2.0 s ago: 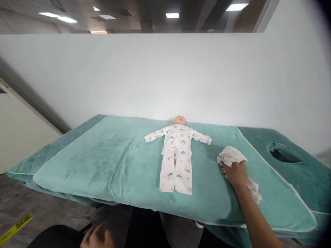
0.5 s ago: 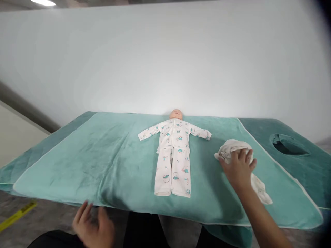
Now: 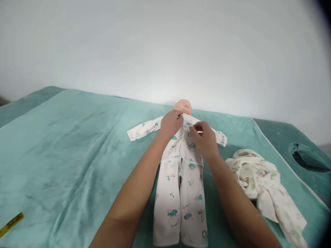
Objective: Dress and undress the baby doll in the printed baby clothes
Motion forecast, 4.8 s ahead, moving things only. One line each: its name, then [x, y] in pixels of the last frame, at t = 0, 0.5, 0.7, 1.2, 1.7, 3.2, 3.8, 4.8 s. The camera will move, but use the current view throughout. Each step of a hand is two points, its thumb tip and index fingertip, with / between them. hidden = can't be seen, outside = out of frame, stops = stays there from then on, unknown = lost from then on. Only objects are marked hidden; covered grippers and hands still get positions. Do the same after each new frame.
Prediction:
left hand: [180, 117]/[184, 115] [177, 118]/[185, 112] [177, 119]/[186, 113] [176, 128]/[185, 125] [177, 128]/[186, 126] [181, 141]/[185, 140] [180, 140]/[185, 139] [176, 139]/[176, 139]
right hand: [189, 125]/[193, 128] [184, 113]/[183, 117] [187, 112]/[186, 115] [182, 131]/[186, 134] [188, 129]/[188, 133] [191, 146]/[197, 152] [189, 136]/[187, 142] unknown

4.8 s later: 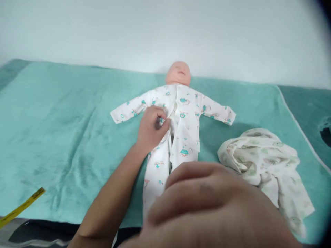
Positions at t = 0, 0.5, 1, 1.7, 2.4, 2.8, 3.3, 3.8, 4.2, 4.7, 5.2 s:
baby doll: [176, 107] [176, 107] [171, 111] [178, 112] [185, 112] [178, 114] [176, 110] [174, 113] [168, 113] [165, 111] [151, 108]
white baby shirt with teal print: [177, 116] [160, 117] [146, 119] [150, 119] [152, 124] [145, 127] [200, 121] [200, 120] [198, 120] [198, 121] hidden

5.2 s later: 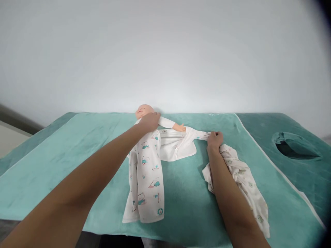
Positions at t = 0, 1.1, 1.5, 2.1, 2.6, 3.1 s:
baby doll: [145, 134] [157, 135] stops
white baby pants with teal print: [146, 178] [147, 178] [142, 187] [141, 200] [142, 214] [147, 217]
left hand: [158, 123]/[157, 119] [144, 144]/[141, 136] [136, 158]/[132, 155] [129, 190]/[130, 179] [132, 208]/[132, 195] [140, 233]/[139, 210]

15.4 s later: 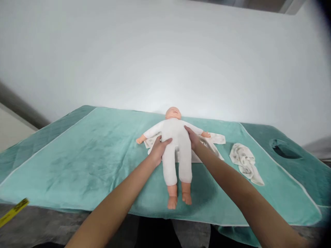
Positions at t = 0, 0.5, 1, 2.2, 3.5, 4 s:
baby doll: [175, 136] [195, 140] [195, 140] [200, 143] [182, 138] [180, 137]
cream baby shirt with pale green print: [202, 149] [202, 149] [173, 148] [177, 144] [177, 139] [178, 135]
left hand: [176, 139]/[171, 135] [188, 137]/[186, 137] [168, 132]/[165, 133] [179, 128]/[177, 123] [170, 127]/[167, 124] unknown
right hand: [183, 127]/[177, 129] [206, 133]/[201, 138] [172, 133]/[173, 131] [211, 139]/[213, 148] [191, 130]/[188, 128] [190, 133]/[186, 128]

